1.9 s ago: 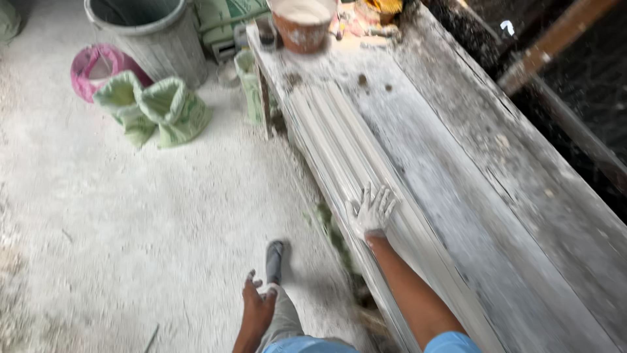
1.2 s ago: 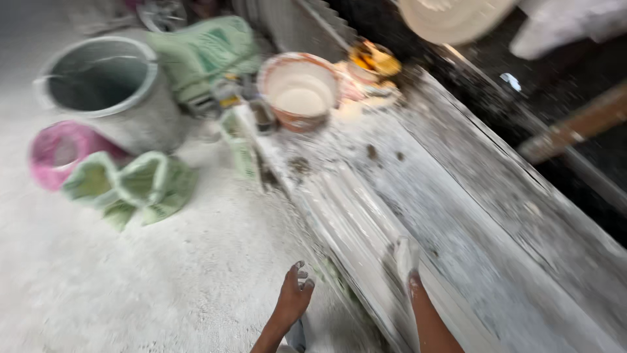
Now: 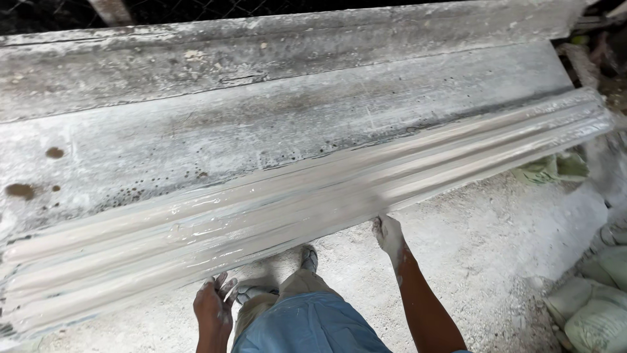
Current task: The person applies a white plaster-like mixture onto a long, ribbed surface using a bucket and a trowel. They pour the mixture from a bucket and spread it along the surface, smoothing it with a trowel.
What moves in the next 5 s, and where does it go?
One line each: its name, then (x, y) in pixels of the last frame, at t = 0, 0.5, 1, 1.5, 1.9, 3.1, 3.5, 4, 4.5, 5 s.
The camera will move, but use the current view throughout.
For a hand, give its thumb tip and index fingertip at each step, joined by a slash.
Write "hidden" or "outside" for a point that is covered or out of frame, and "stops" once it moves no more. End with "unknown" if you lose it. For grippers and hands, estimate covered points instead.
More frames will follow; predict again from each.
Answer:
left hand: (209, 283)/(215, 278) (208, 284)/(215, 277) (206, 286)/(216, 282) (211, 286)/(224, 284) (211, 285)/(221, 283) (208, 294)/(217, 291) (206, 294)/(216, 291) (206, 302)/(209, 301) (220, 229)/(203, 222) (302, 158)/(283, 149)
right hand: (379, 209)/(376, 215) (376, 211)/(374, 217) (370, 210)/(366, 221) (371, 207)/(368, 219) (314, 166)/(317, 154) (290, 157)/(301, 159) (288, 155)/(301, 158) (292, 160)/(296, 157) (319, 189)/(319, 178) outside

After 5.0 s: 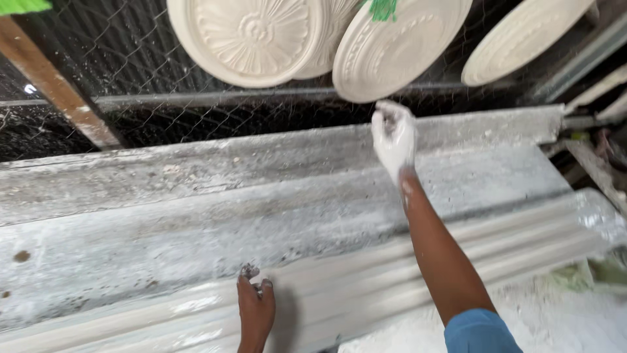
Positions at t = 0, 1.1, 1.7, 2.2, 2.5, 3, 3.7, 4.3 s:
green string: (383, 10) outside (348, 71) (334, 145) (313, 206) (251, 296) outside outside
left hand: (267, 279)/(250, 268) (300, 259)/(274, 250) (302, 258)/(277, 249) (312, 238)/(296, 220) (308, 227)/(294, 210) (239, 313)/(242, 303) outside outside
right hand: (376, 115)/(380, 107) outside outside (338, 166)/(339, 166) (323, 222)/(319, 222) (267, 285)/(262, 292) outside outside

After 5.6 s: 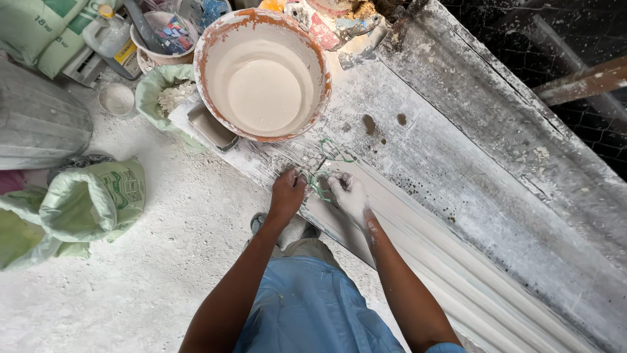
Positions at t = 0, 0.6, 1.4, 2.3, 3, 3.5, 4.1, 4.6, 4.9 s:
left hand: (304, 176)/(300, 173) (288, 198)/(286, 188) (296, 194)/(290, 188) (300, 193)/(304, 188) (303, 208)/(311, 207) (310, 211)/(313, 207) (311, 210)/(309, 207) (311, 207)/(310, 202) (318, 199)/(321, 194)
right hand: (331, 180)/(328, 178) (352, 181)/(349, 174) (305, 202)/(307, 187) (327, 218)/(327, 212) (332, 217)/(338, 216) (355, 243)/(355, 235) (380, 242)/(373, 238) (335, 230)/(333, 216) (360, 250)/(359, 234)

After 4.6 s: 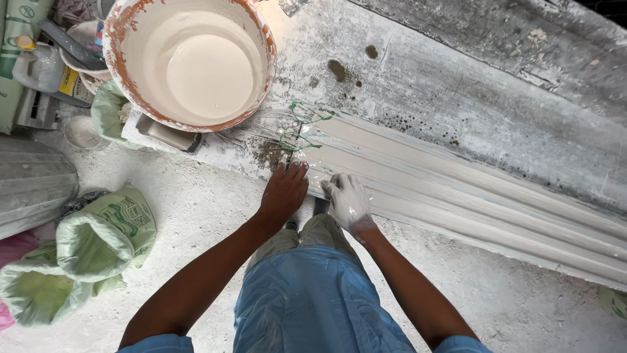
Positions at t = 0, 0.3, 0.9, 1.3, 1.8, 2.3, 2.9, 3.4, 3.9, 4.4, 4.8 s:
green string: (301, 130) (304, 132) (303, 133) (288, 128) (291, 131) (296, 137) (293, 123) (294, 114) (298, 121) (290, 151) (290, 151)
left hand: (302, 187)/(299, 182) (305, 177)/(306, 170) (295, 147)/(297, 133) (274, 145)/(266, 135) (276, 142)/(268, 129) (282, 148)/(287, 139) (295, 155)/(298, 154) (307, 155)/(306, 151) (325, 162)/(325, 157) (277, 122)/(272, 111) (291, 118)/(287, 110)
right hand: (335, 199)/(327, 186) (366, 208)/(359, 193) (323, 160)/(324, 147) (284, 155)/(285, 141) (313, 136)/(312, 134) (318, 159)/(322, 154) (321, 163)/(321, 159) (367, 175)/(362, 168) (361, 175)/(352, 162) (380, 183)/(380, 176) (325, 130)/(327, 113)

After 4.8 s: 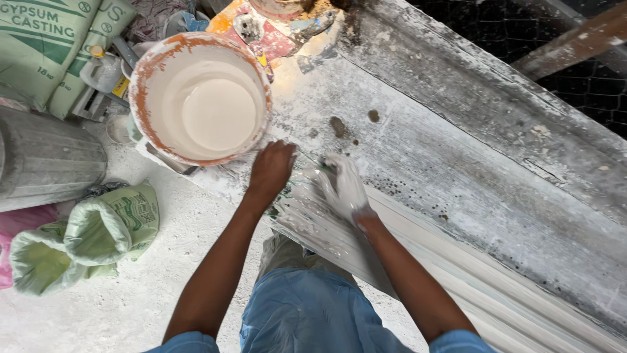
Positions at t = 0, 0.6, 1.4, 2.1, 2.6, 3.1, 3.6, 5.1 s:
green string: (286, 188) (287, 189) (291, 177) (286, 187) (275, 203) (303, 158) (277, 203) (303, 176)
left hand: (294, 157)/(293, 148) (290, 159)/(285, 143) (293, 151)/(297, 143) (305, 166)/(308, 165) (315, 169)/(321, 167) (331, 182)/(338, 179) (310, 169)/(314, 164) (272, 205)/(278, 182)
right hand: (322, 175)/(327, 160) (296, 174)/(303, 159) (332, 170)/(335, 164) (342, 181)/(344, 178) (382, 213)/(382, 197) (362, 205)/(356, 189) (337, 192)/(330, 173) (410, 210)/(442, 205)

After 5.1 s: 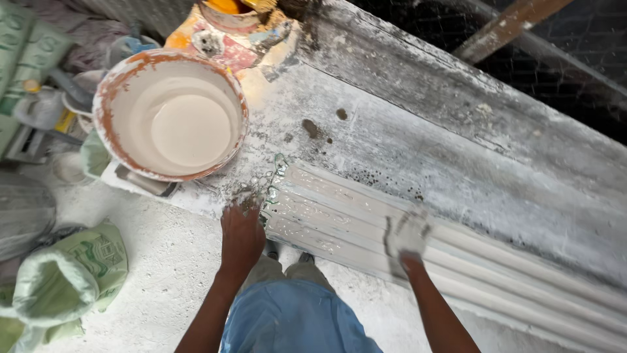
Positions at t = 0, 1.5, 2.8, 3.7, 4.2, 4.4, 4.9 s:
orange plaster bucket: (171, 116) (171, 116) (171, 116) (222, 159) (213, 159) (214, 161) (208, 164)
left hand: (255, 224)/(258, 201) (226, 260)/(205, 250) (165, 194)/(157, 194) (164, 163)/(154, 152) (158, 171)/(145, 161) (156, 172)/(144, 162) (152, 173)/(143, 163)
right hand: (387, 214)/(415, 205) (339, 210)/(336, 203) (220, 166)/(224, 150) (239, 173)/(239, 160) (228, 167)/(228, 154) (236, 194)/(235, 182) (238, 188)/(240, 179)

